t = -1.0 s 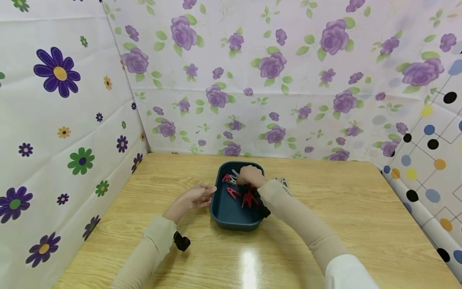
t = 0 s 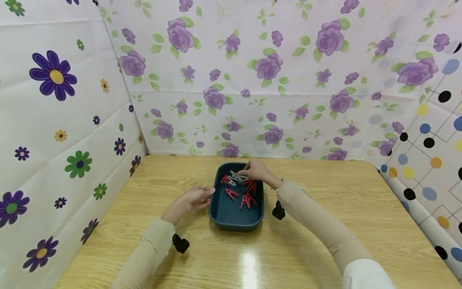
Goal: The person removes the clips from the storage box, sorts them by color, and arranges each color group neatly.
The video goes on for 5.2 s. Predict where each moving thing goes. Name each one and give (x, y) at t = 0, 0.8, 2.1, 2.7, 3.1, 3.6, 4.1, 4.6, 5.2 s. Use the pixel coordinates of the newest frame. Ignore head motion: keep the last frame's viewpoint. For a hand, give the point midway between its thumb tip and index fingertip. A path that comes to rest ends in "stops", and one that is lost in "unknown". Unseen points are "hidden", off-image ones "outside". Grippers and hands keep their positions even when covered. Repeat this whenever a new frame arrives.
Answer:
light gray clothes clip: (235, 174) (239, 173) (249, 175) (261, 169) (267, 168) (278, 168) (290, 170) (293, 174) (291, 182)
right hand: (240, 176) (240, 171) (252, 175) (262, 171) (268, 169) (276, 170) (286, 171) (289, 176) (288, 182)

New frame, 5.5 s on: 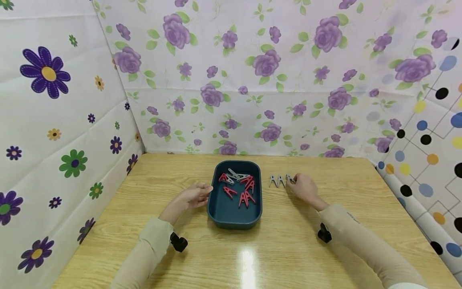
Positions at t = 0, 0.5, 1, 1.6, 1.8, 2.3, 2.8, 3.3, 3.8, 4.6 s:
right hand: (286, 182) (288, 182) (287, 182) (289, 177) (287, 174) (281, 172) (274, 170) (269, 168) (263, 167) (253, 166)

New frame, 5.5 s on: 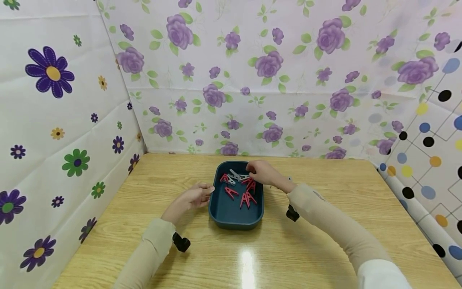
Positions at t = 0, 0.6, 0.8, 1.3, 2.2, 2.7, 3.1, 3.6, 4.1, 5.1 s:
light gray clothes clip: (235, 174) (235, 174) (235, 174) (235, 173) (237, 176) (241, 177) (240, 178) (243, 174) (244, 171) (255, 165)
right hand: (245, 171) (239, 171) (237, 172) (230, 170) (237, 173) (243, 174) (241, 178) (242, 175) (243, 170) (254, 165)

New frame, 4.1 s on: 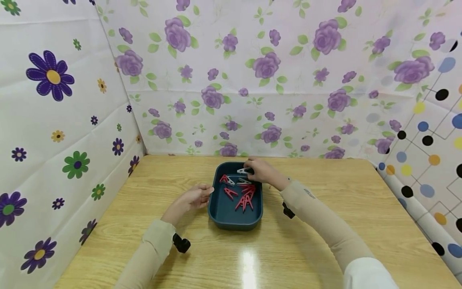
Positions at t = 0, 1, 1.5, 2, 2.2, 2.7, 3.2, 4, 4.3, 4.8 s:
light gray clothes clip: (243, 171) (254, 165) (260, 164) (268, 167) (270, 168) (276, 169) (284, 174) (299, 176) (299, 180) (297, 181)
right hand: (242, 171) (252, 165) (260, 165) (267, 169) (269, 171) (274, 173) (281, 175) (292, 177) (295, 182) (296, 183)

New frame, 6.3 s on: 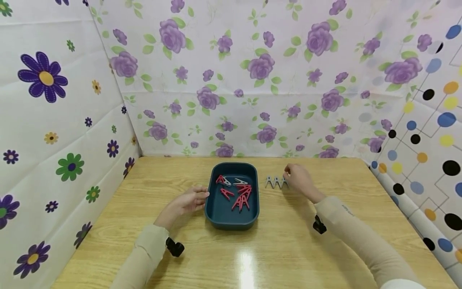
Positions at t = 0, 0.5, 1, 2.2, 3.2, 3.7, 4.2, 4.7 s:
right hand: (281, 171) (268, 170) (258, 168) (237, 176) (234, 183) (231, 184) (230, 183) (231, 178)

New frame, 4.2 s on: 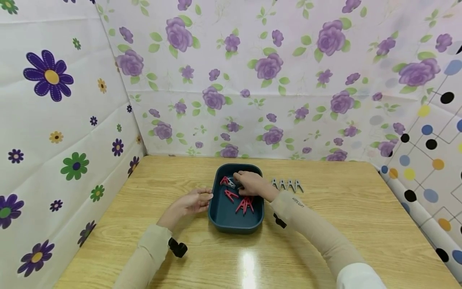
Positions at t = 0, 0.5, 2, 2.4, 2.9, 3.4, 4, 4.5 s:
light gray clothes clip: (238, 181) (241, 179) (249, 176) (254, 175) (267, 173) (275, 173) (287, 175) (295, 178)
right hand: (234, 184) (236, 180) (250, 177) (255, 175) (268, 175) (275, 177) (284, 179) (292, 181)

